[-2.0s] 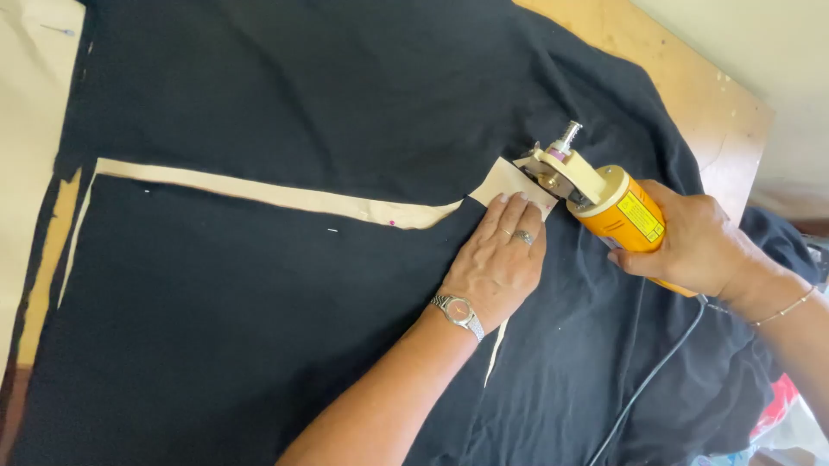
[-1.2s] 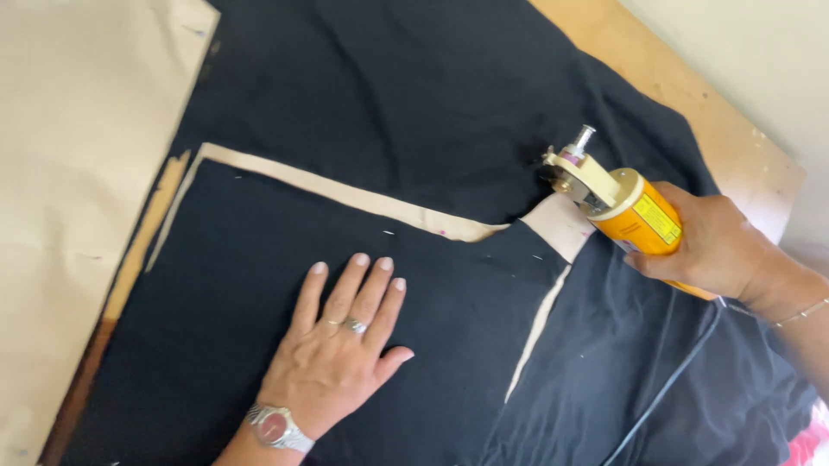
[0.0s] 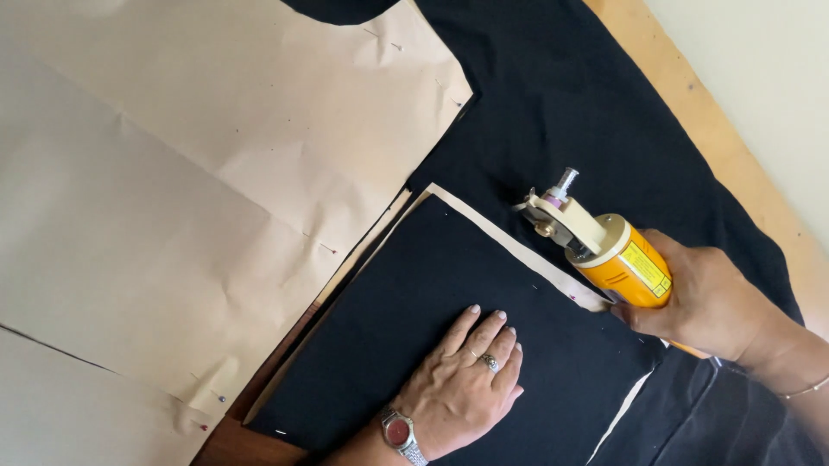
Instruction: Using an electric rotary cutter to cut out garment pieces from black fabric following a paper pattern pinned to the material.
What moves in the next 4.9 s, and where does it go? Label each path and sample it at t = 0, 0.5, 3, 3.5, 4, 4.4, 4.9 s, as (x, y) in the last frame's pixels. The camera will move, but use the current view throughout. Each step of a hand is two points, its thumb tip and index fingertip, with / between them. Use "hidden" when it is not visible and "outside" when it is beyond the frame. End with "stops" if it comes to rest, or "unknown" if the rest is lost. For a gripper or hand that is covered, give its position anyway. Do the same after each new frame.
yellow electric rotary cutter: (619, 264) (567, 229) hidden hidden outside outside outside
black fabric piece with pinned paper pattern: (447, 349) (447, 349) (490, 426) (511, 378) outside outside outside
left hand: (524, 386)/(521, 350) (509, 375)/(516, 346) outside (456, 458)/(454, 457) outside outside outside
right hand: (616, 315)/(615, 248) (561, 284)/(571, 217) unknown

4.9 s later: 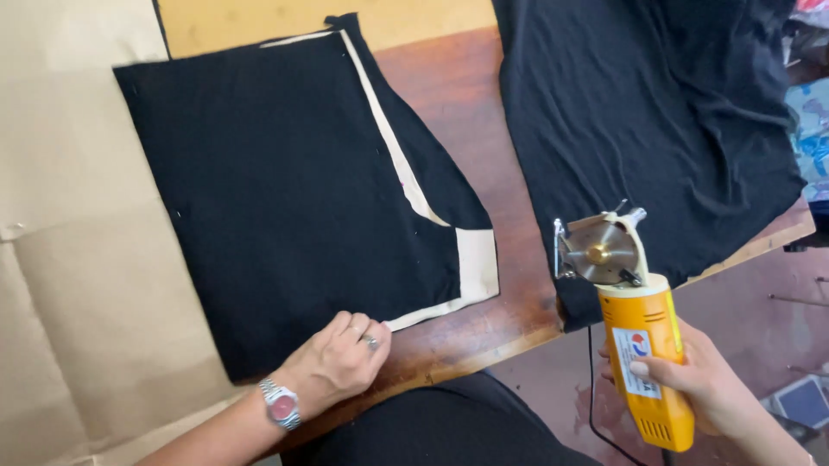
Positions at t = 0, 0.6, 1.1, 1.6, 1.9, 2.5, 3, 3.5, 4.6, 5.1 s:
yellow electric rotary cutter: (635, 330) (605, 318) (591, 294) (579, 273) (576, 270) (564, 266) (550, 265) (535, 266) (480, 262) (464, 244)
black fabric piece with pinned paper pattern: (298, 201) (295, 211) (292, 229) (292, 229) (292, 229) (292, 229) (292, 229) (286, 227) (249, 202) (226, 196)
left hand: (378, 332)/(380, 326) (428, 281)/(445, 269) (435, 301)/(453, 285) (431, 300)/(450, 286) (430, 295)/(449, 278) (443, 311)/(439, 262) (440, 315)/(436, 265) (396, 250)/(404, 257) (396, 274)/(387, 169) (383, 209)/(387, 169)
right hand: (633, 362)/(618, 328) (610, 356)/(605, 312) (604, 331)/(585, 279) (592, 310)/(577, 267) (592, 307)/(573, 257) (576, 307)/(559, 254) (557, 306)/(547, 253) (536, 306)/(535, 256) (461, 297)/(487, 266) (444, 277)/(470, 250)

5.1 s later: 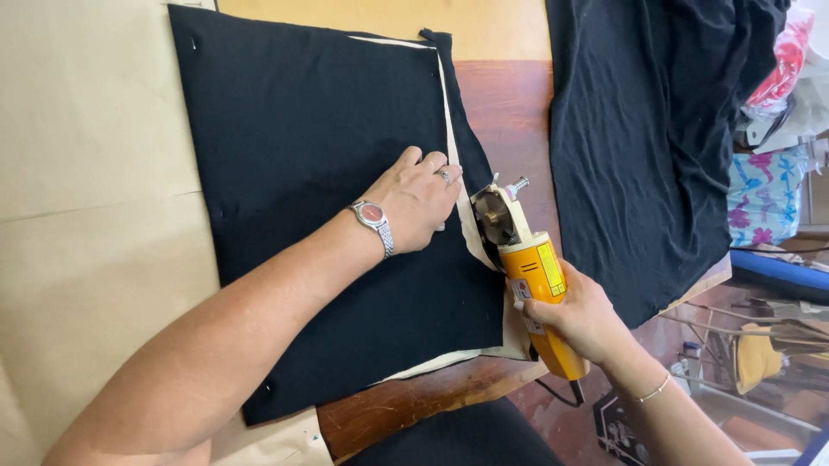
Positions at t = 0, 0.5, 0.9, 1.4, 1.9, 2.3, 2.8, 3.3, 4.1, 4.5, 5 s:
yellow electric rotary cutter: (531, 274) (530, 264) (528, 253) (522, 234) (515, 204) (509, 181) (505, 155) (497, 117) (642, 138) (676, 290) (689, 293)
black fabric piece with pinned paper pattern: (343, 207) (343, 207) (343, 207) (343, 207) (343, 207) (343, 207) (343, 207) (343, 207) (343, 207) (343, 207) (371, 228)
long black fabric scrap: hidden hidden hidden hidden hidden hidden hidden (489, 189) (489, 189) (501, 180) (532, 41)
left hand: (443, 228)/(450, 187) (445, 232)/(449, 126) (444, 231)/(450, 125) (445, 235)/(443, 120) (450, 188)/(442, 121) (442, 169)/(436, 88) (443, 169)/(435, 88) (445, 169)/(435, 86) (450, 157)/(444, 82) (500, 90)/(508, 98) (538, 348)/(532, 332)
right hand: (515, 307)/(530, 279) (515, 297)/(529, 268) (510, 282)/(526, 255) (503, 260)/(518, 236) (492, 231)/(510, 210) (486, 212)/(506, 189) (480, 184)/(502, 162) (476, 141)/(500, 121) (644, 156)/(615, 141) (675, 304)/(650, 283) (687, 308)/(662, 288)

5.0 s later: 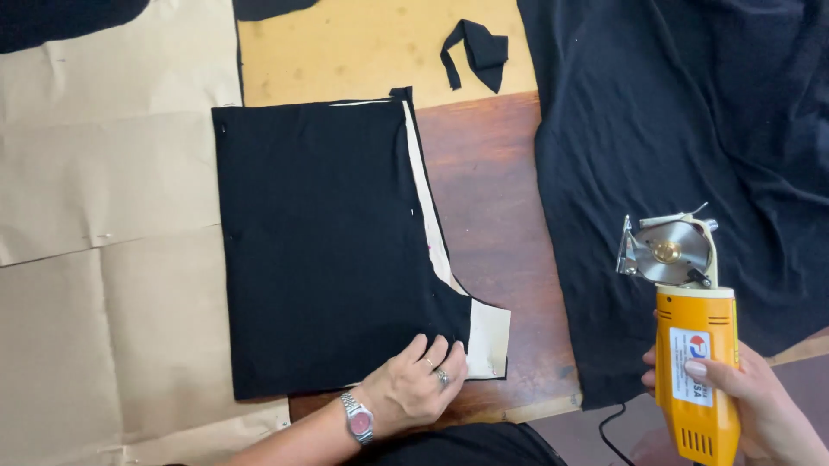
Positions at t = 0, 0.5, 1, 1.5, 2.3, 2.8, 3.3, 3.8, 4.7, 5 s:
yellow electric rotary cutter: (693, 337) (666, 339) (604, 370) (561, 357) (544, 335) (545, 326) (532, 277) (655, 200) (634, 237) (634, 237)
black fabric piece with pinned paper pattern: (337, 252) (332, 274) (286, 292) (271, 281) (254, 280) (254, 280) (254, 280) (254, 280) (285, 306) (302, 309)
left hand: (456, 372)/(460, 357) (391, 458)/(381, 454) (426, 333)/(437, 331) (437, 278)/(442, 280) (428, 275)/(441, 282) (436, 281)/(442, 287) (440, 281)/(446, 286) (423, 278)/(439, 298) (346, 281)/(346, 290) (237, 209)/(242, 205)
right hand: (681, 354)/(666, 329) (663, 365)/(640, 331) (598, 403)/(594, 372) (547, 394)/(566, 357) (530, 373)/(550, 346) (530, 373)/(549, 339) (515, 313)/(529, 285) (624, 229)/(667, 202) (540, 309)/(544, 285) (420, 343)/(422, 333)

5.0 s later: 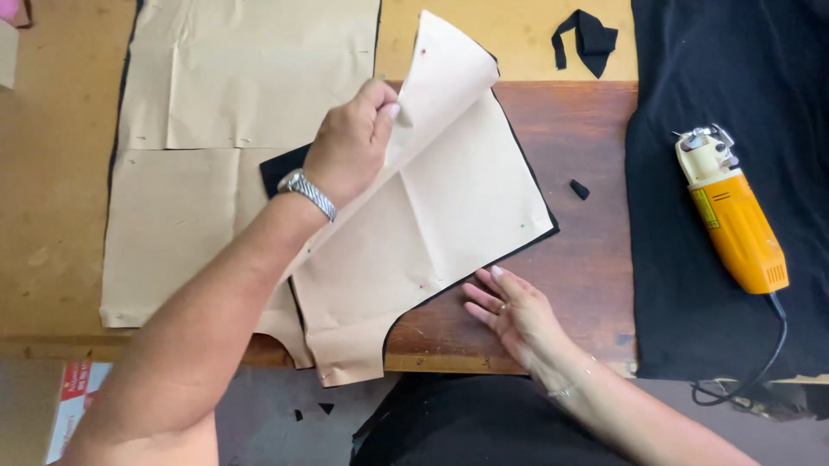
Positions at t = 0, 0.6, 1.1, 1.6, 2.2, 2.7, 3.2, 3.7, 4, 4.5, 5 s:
black fabric piece with pinned paper pattern: (414, 207) (357, 123) (334, 171) (289, 183) (296, 201) (297, 199) (297, 199) (299, 205) (300, 200) (308, 198) (306, 196)
left hand: (391, 108)/(393, 107) outside (72, 22)/(89, 21) unknown
right hand: (497, 271)/(495, 270) (597, 156)/(605, 148) (547, 154)/(548, 157) (503, 284)/(506, 263) (478, 262)/(475, 233) (455, 227)/(472, 188) (431, 291)/(438, 252) (392, 268)/(402, 246) (512, 252)/(500, 243) (532, 299)/(535, 287) (529, 331)/(543, 334)

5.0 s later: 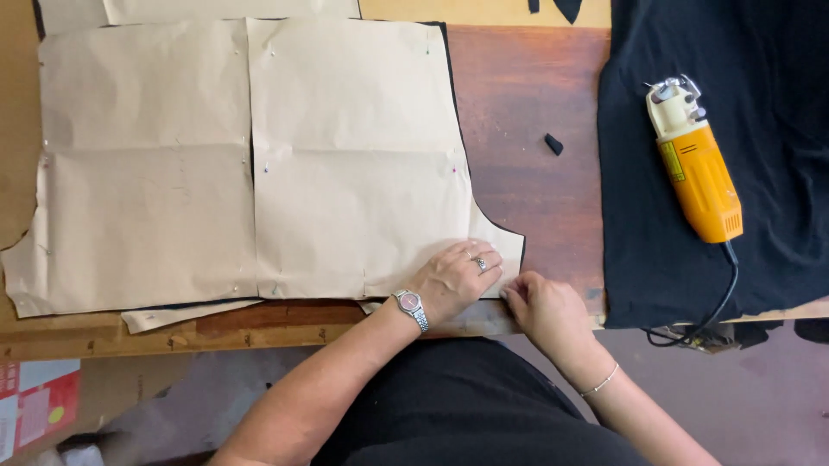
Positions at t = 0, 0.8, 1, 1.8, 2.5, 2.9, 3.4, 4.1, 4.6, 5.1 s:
sewing pins: (510, 287) (475, 159) (451, 91) (423, 64) (503, 138) (478, 95) outside outside hidden hidden
left hand: (496, 272)/(497, 270) (450, 170)/(442, 167) (460, 177)/(446, 168) (455, 180)/(456, 179) (466, 189)/(474, 182) (415, 173)/(417, 180) outside outside outside outside
right hand: (506, 294)/(520, 296) (481, 155)/(480, 161) (456, 97)/(455, 105) (427, 73)/(439, 75) (501, 129)/(501, 126) (487, 87)/(474, 85) outside outside outside (284, 197)/(295, 190)

